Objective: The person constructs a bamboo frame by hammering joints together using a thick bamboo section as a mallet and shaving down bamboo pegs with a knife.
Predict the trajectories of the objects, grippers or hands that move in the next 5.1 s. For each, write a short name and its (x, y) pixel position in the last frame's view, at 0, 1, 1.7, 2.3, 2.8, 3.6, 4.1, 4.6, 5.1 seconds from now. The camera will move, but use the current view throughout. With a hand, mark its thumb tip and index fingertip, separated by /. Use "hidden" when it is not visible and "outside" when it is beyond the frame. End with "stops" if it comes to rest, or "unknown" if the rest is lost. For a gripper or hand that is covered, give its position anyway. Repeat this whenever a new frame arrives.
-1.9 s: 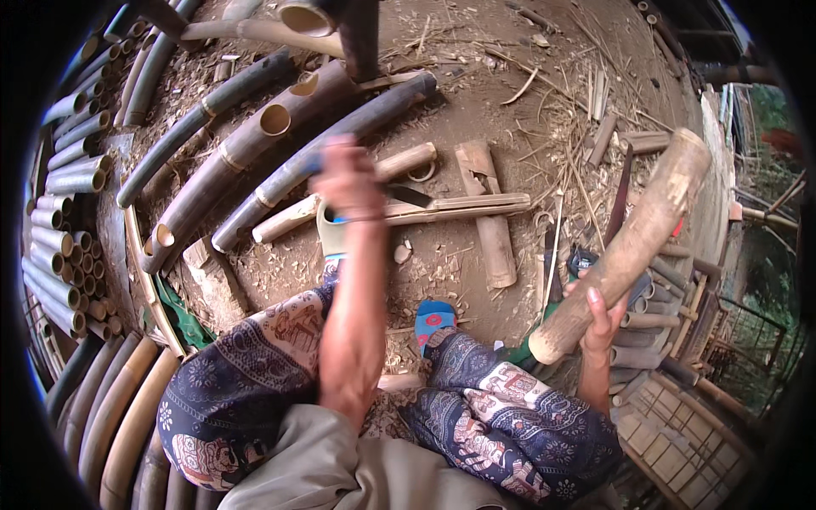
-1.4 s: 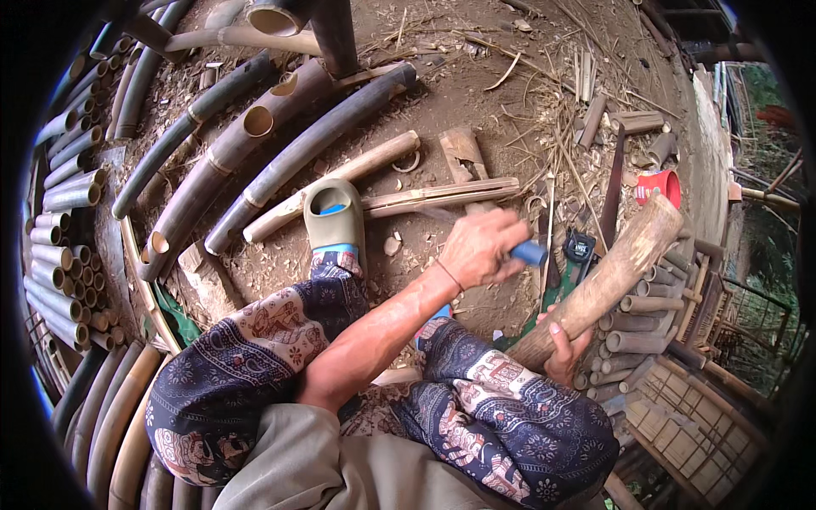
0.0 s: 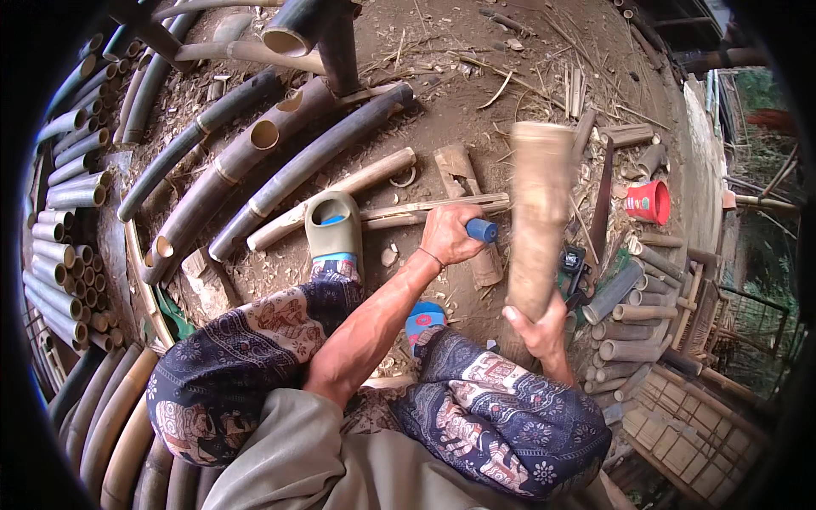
thick wooden log mallet: (538, 229) (465, 222) (527, 227) (600, 177) (550, 127) (412, 225) (503, 229) (521, 225) (493, 225)
blue-handled chisel: (462, 226) (387, 223) (400, 123) (421, 158) (437, 161) (356, 197) (371, 196) (376, 198) (368, 209)
left hand: (487, 231)/(478, 227) (400, 205)/(394, 217) (423, 110)/(400, 94) (446, 155)/(437, 165) (457, 164)/(446, 167) (365, 170)/(365, 185) (384, 166)/(380, 188) (388, 173)/(388, 189) (390, 185)/(385, 203)
right hand: (511, 309)/(525, 280) (436, 263)/(445, 244) (509, 261)/(522, 239) (568, 236)/(575, 186) (540, 181)/(581, 102) (410, 265)/(443, 217) (485, 251)/(508, 225) (500, 252)/(520, 227) (478, 259)/(500, 223)

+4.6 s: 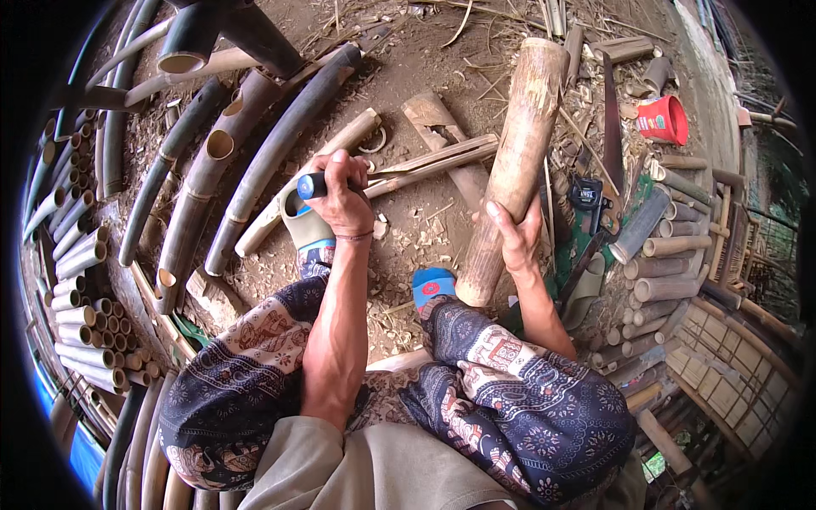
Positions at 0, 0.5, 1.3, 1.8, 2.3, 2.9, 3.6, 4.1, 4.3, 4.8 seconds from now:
thick wooden log mallet: (515, 172) (482, 178) (528, 179) (520, 182) stops
blue-handled chisel: (331, 182) (329, 195) (428, 95) (606, 194) (588, 330) (458, 383) (440, 329) (433, 324) (431, 310) (403, 214)
slotted pale bamboo piece: (402, 175) (402, 175) (402, 175) (385, 198) (427, 243) (404, 270) stops
left hand: (336, 152)/(343, 169) (346, 163)/(346, 184) (478, 81)/(455, 78) (432, 194)/(446, 151) (437, 278)/(437, 284) (398, 296)/(435, 301) (399, 295)/(439, 303) (400, 294)/(437, 294) (401, 293)/(439, 293) (396, 289)/(434, 306)
right hand: (493, 208)/(515, 174) (468, 222)/(491, 173) (514, 205)/(553, 180) (610, 203)/(598, 195) (578, 385)/(599, 346) (472, 424)/(476, 400) (453, 365)/(456, 341) (445, 350)/(448, 324) (444, 338)/(447, 313) (411, 228)/(412, 209)

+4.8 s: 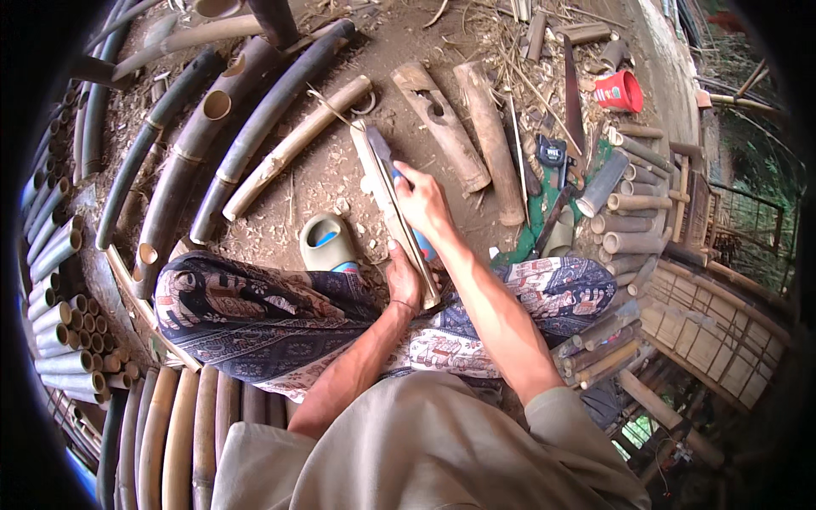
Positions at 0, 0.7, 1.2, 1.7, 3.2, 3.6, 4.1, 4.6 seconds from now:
blue-handled chisel: (391, 168) (432, 272) (423, 252) (399, 191) (444, 217) (438, 257) (416, 183) (414, 145)
left hand: (387, 241)/(422, 258) (393, 246)/(429, 253) (397, 243)/(430, 258) (394, 223)/(420, 235) (405, 235)/(430, 243) (412, 237)/(424, 244) (410, 235)/(426, 240) (418, 252)/(427, 254)
right hand: (400, 179)/(399, 165) (448, 311)/(448, 280) (436, 286)/(437, 257) (407, 212)/(412, 188) (448, 248)/(457, 217) (445, 281)/(449, 256) (422, 206)/(426, 184) (412, 157)/(419, 136)

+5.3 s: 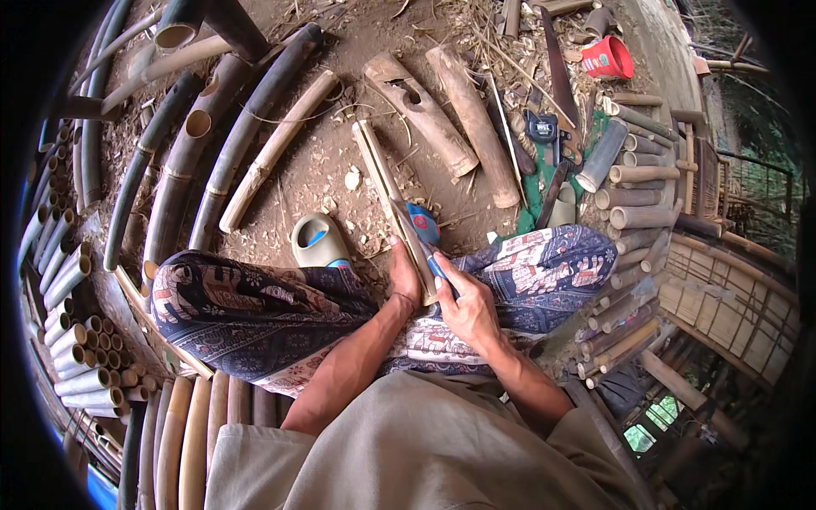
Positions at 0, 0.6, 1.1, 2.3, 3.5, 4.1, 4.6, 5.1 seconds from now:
blue-handled chisel: (425, 252) (394, 167) (418, 87) (432, 271) (434, 194) (415, 260) (391, 219) (381, 182)
slotted pale bamboo piece: (394, 212) (401, 215) (395, 142) (389, 220) stops
left hand: (388, 239)/(421, 239) (394, 241)/(428, 254) (404, 229)/(379, 213) (395, 235)/(418, 241) (382, 240)/(415, 248) (381, 237)/(415, 247) (385, 235)/(416, 237) (380, 234)/(413, 239)
right hand: (440, 281)/(441, 257) (402, 182)/(405, 168) (383, 127)/(397, 117) (448, 302)/(447, 275) (445, 233)/(450, 209) (432, 288)/(430, 262) (405, 241)/(404, 220) (389, 195)/(397, 173)

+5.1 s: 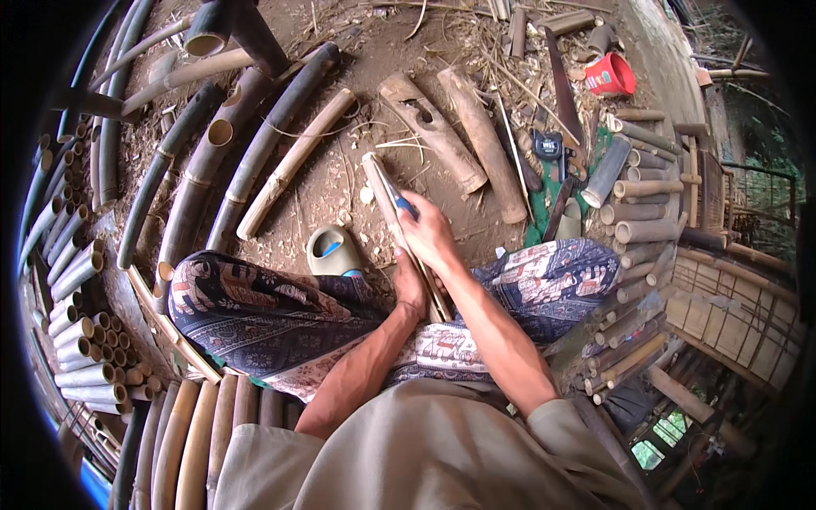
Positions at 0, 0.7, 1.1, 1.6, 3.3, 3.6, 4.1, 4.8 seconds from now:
blue-handled chisel: (395, 198) (435, 272) (423, 250) (397, 203) (461, 244) (451, 267) (432, 224) (490, 157)
slotted pale bamboo piece: (402, 238) (407, 235) (403, 236) (399, 230) (419, 232) (420, 232) (416, 232) (403, 206)
left hand: (392, 247)/(424, 254) (392, 248)/(432, 257) (392, 249)/(424, 257) (397, 247)/(418, 254) (407, 241)/(433, 254) (415, 244)/(437, 258) (413, 242)/(431, 257) (409, 221)/(401, 232)
right hand: (403, 210)/(409, 190) (451, 298)/(447, 273) (434, 275)/(433, 253) (401, 222)/(404, 203) (461, 277)/(467, 252) (456, 297)/(457, 275) (436, 246)/(438, 229) (498, 189)/(501, 163)

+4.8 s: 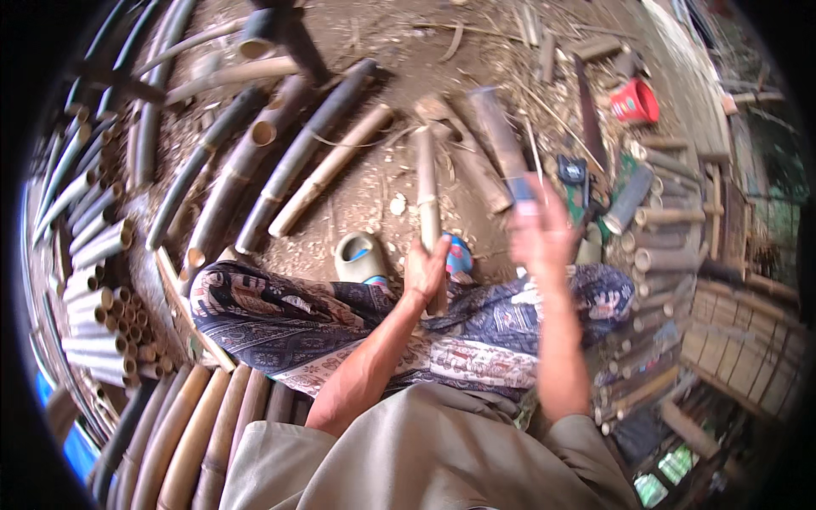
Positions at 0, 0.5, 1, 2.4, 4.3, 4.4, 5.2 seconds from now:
blue-handled chisel: (513, 172) (579, 233) hidden (503, 252) stops
slotted pale bamboo piece: (430, 217) (342, 122) stops
round pale bamboo piece: (329, 168) (338, 165) (424, 137) (459, 180) (406, 168) stops
dark machete: (583, 229) (583, 229) (583, 229) (583, 229) (537, 268) (539, 268) (407, 123)
left hand: (435, 233)/(426, 243) (323, 177)/(315, 164) (420, 183)/(420, 184) (354, 161)/(332, 147) (536, 267)/(516, 267) (535, 270)/(515, 270) (384, 155)/(353, 166)
right hand: (520, 204)/(525, 180) (594, 273)/(597, 264) (493, 256)/(499, 233) (560, 202)/(565, 170) (527, 287)/(537, 290) (522, 289)/(535, 292) (516, 209)/(541, 187)

